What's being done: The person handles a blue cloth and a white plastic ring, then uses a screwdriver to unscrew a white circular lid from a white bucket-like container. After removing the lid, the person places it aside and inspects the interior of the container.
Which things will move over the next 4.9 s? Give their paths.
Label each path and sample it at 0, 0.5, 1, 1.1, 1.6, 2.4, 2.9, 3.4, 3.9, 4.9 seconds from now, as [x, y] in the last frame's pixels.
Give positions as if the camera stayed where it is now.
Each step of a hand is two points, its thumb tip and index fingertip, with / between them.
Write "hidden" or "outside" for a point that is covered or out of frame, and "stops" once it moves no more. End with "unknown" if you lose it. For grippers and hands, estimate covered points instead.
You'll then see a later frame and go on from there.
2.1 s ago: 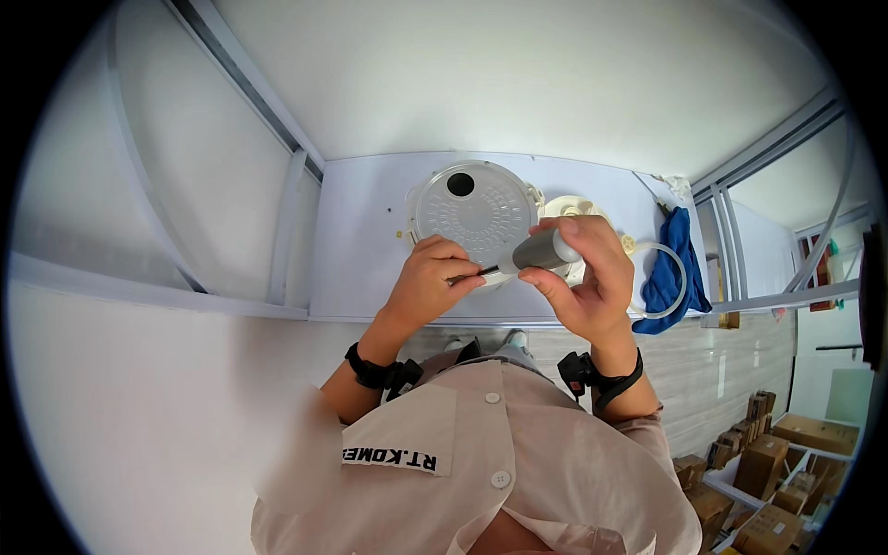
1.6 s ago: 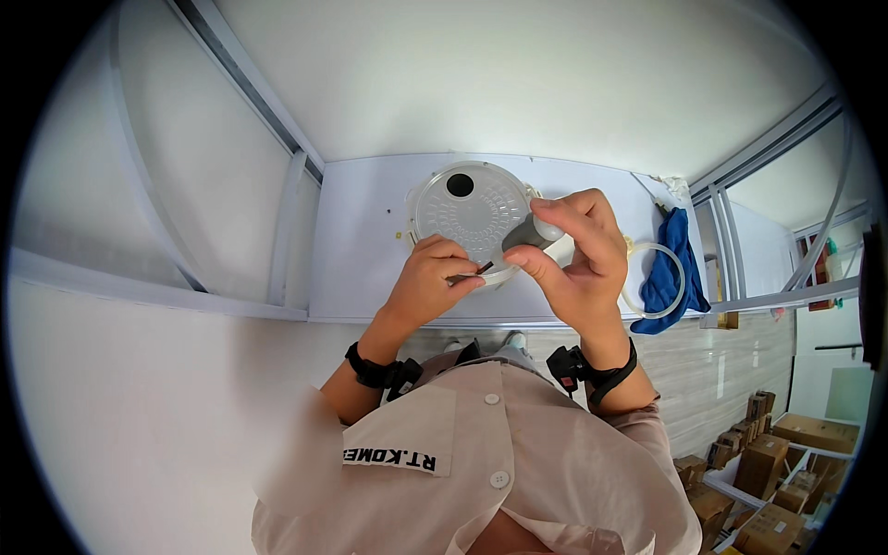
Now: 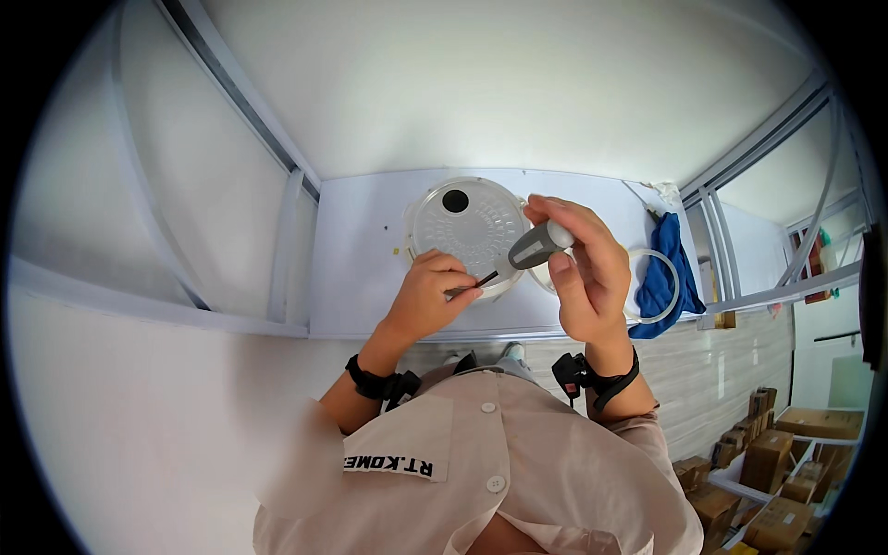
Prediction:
gray-handled screwdriver: [523, 254] [520, 254] [522, 257] [524, 255] [531, 251] [515, 260] [514, 261] [528, 245] [534, 242] [532, 232]
left hand: [476, 294]/[472, 286] [475, 292]/[472, 285] [474, 292]/[473, 285] [475, 293]/[472, 285] [478, 292]/[469, 286] [473, 291]/[473, 284] [478, 290]/[467, 285] [491, 278]/[483, 270] [485, 276]/[485, 270] [490, 271]/[480, 263]
right hand: [527, 259]/[538, 210] [535, 253]/[541, 199] [538, 260]/[546, 207] [538, 264]/[547, 210] [555, 254]/[568, 196] [533, 270]/[536, 217] [530, 272]/[533, 225] [515, 260]/[547, 204] [541, 246]/[560, 190] [550, 242]/[566, 180]

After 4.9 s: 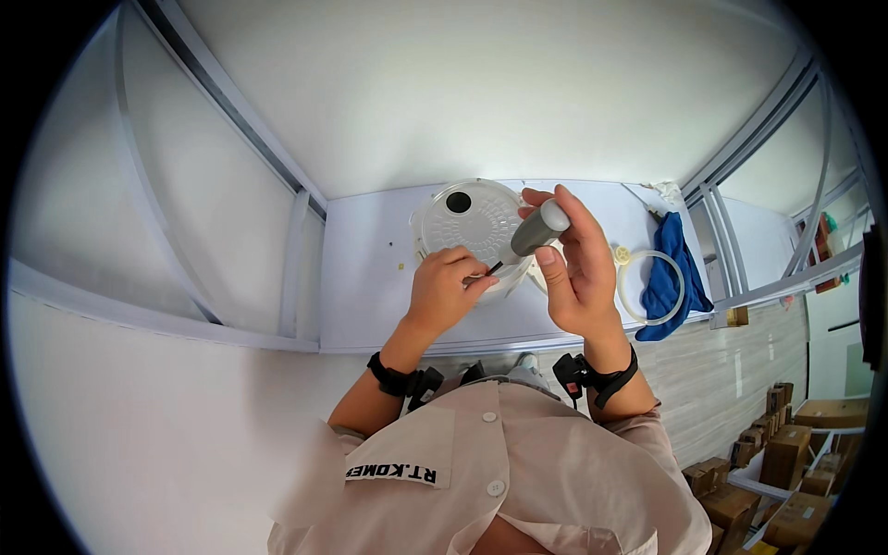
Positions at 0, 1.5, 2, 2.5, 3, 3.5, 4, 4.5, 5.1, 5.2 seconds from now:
gray-handled screwdriver: [526, 239] [532, 254] [552, 255] [534, 251] [508, 250] [517, 254] [496, 260] [474, 256] [490, 260] [487, 264]
left hand: [490, 280]/[480, 272] [474, 288]/[449, 270] [486, 302]/[461, 271] [479, 299]/[451, 275] [485, 294]/[462, 279] [470, 293]/[466, 281] [469, 293]/[467, 282] stops
right hand: [538, 247]/[549, 186] [535, 269]/[571, 213] [554, 266]/[598, 215] [536, 262]/[579, 211] [507, 263]/[542, 211] unknown

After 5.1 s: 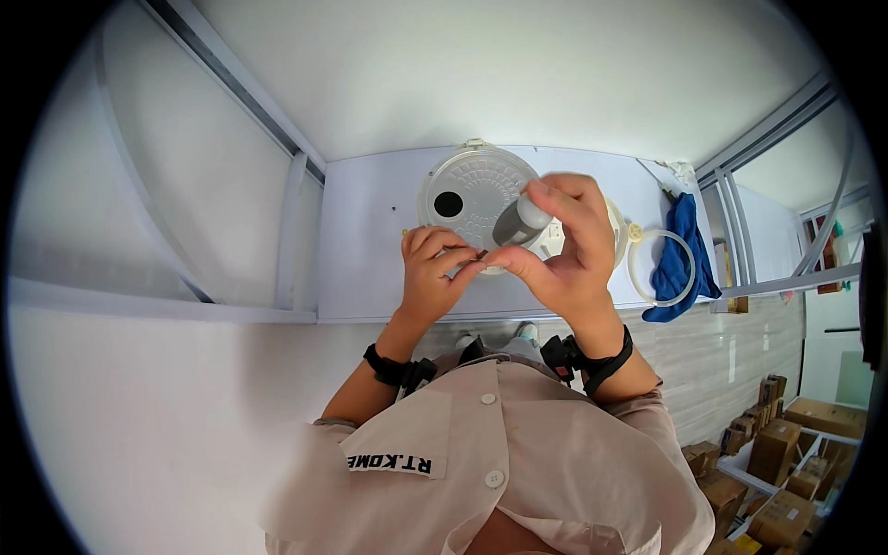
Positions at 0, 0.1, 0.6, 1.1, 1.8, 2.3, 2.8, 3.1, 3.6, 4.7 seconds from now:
gray-handled screwdriver: [506, 232] [503, 235] [508, 233] [513, 234] [514, 246] [518, 241] [520, 237] [519, 234] [520, 227] [525, 218]
right hand: [491, 244]/[524, 182] [488, 257]/[520, 194] [515, 245]/[522, 186] [516, 248]/[528, 204] [525, 265]/[541, 223] [514, 266]/[532, 203] [525, 258]/[534, 216] [527, 244]/[542, 209] [542, 237]/[549, 197] [549, 221]/[548, 175]

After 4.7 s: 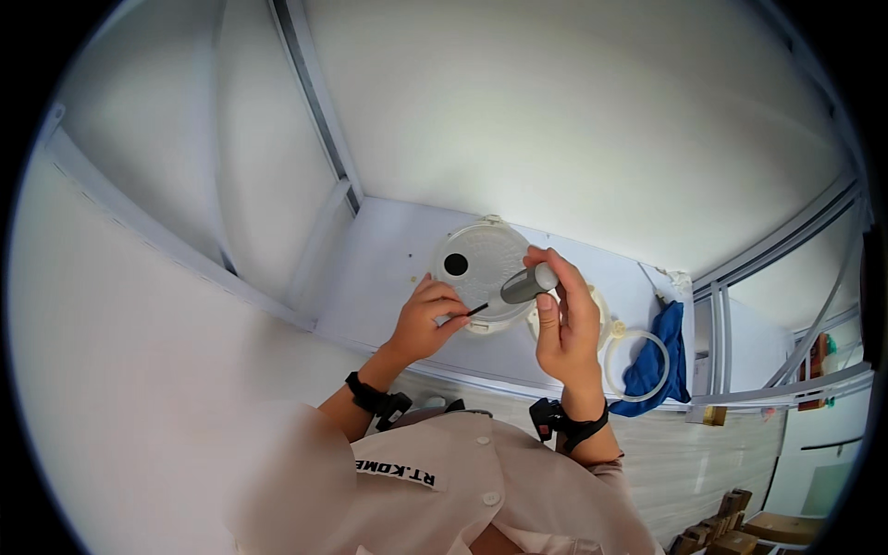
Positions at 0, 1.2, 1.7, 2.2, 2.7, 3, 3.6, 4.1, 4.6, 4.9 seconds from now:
gray-handled screwdriver: [513, 290] [497, 285] [504, 283] [501, 292] [512, 290] [533, 298] [579, 320] [570, 315] [564, 314] [546, 316]
left hand: [465, 323]/[462, 315] [466, 319]/[464, 312] [470, 324]/[465, 317] [473, 322]/[462, 316] [467, 320]/[465, 312] [474, 311]/[473, 304] [487, 311]/[491, 303] [451, 316]/[453, 273] [461, 315]/[450, 278] [486, 329]/[465, 289]
right hand: [528, 295]/[534, 257] [492, 283]/[504, 235] [497, 286]/[523, 237] [494, 304]/[518, 244] [519, 301]/[538, 252] [541, 316]/[568, 270] [590, 336]/[627, 306] [581, 332]/[620, 299] [575, 331]/[616, 295] [548, 334]/[596, 296]

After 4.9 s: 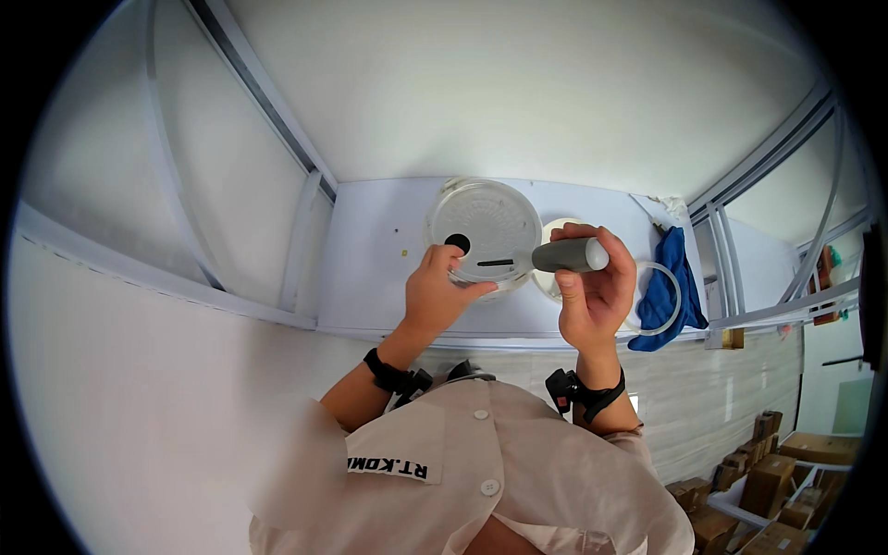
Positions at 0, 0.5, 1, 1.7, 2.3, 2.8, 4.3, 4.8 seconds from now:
gray-handled screwdriver: [547, 258] [531, 262] [528, 267] [521, 265] [514, 255] [510, 259] [499, 268] [504, 258]
left hand: [489, 287]/[459, 250] [469, 291]/[462, 268] [480, 289]/[464, 280] [486, 288]/[478, 281] stops
right hand: [552, 278]/[595, 227] [533, 280]/[567, 229] [527, 283]/[558, 233] [511, 278]/[546, 232] [506, 269]/[519, 221] [512, 270]/[524, 228] [504, 284]/[507, 241] [509, 267]/[516, 228]

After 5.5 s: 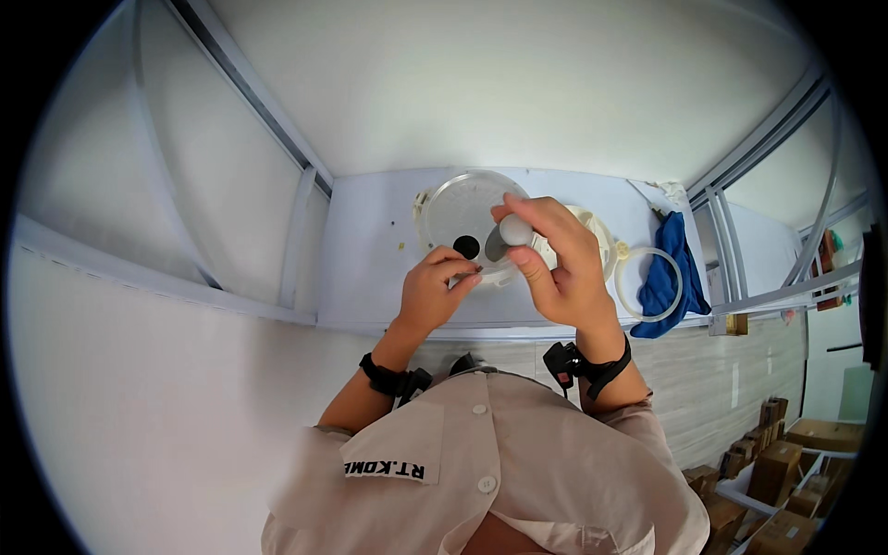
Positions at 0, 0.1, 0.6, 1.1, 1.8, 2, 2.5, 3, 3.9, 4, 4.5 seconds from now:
gray-handled screwdriver: [497, 244] [500, 241] [497, 244] [492, 255] [499, 243] [502, 239] [499, 245] [508, 233] [513, 228] stops
right hand: [508, 248]/[500, 205] [508, 244]/[499, 202] [499, 256]/[493, 215] [503, 266]/[497, 222] [511, 250]/[508, 204] [514, 249]/[514, 205] [510, 256]/[509, 214] [518, 239]/[525, 198] [520, 235]/[536, 179] [520, 238]/[537, 181] [521, 240]/[531, 186]

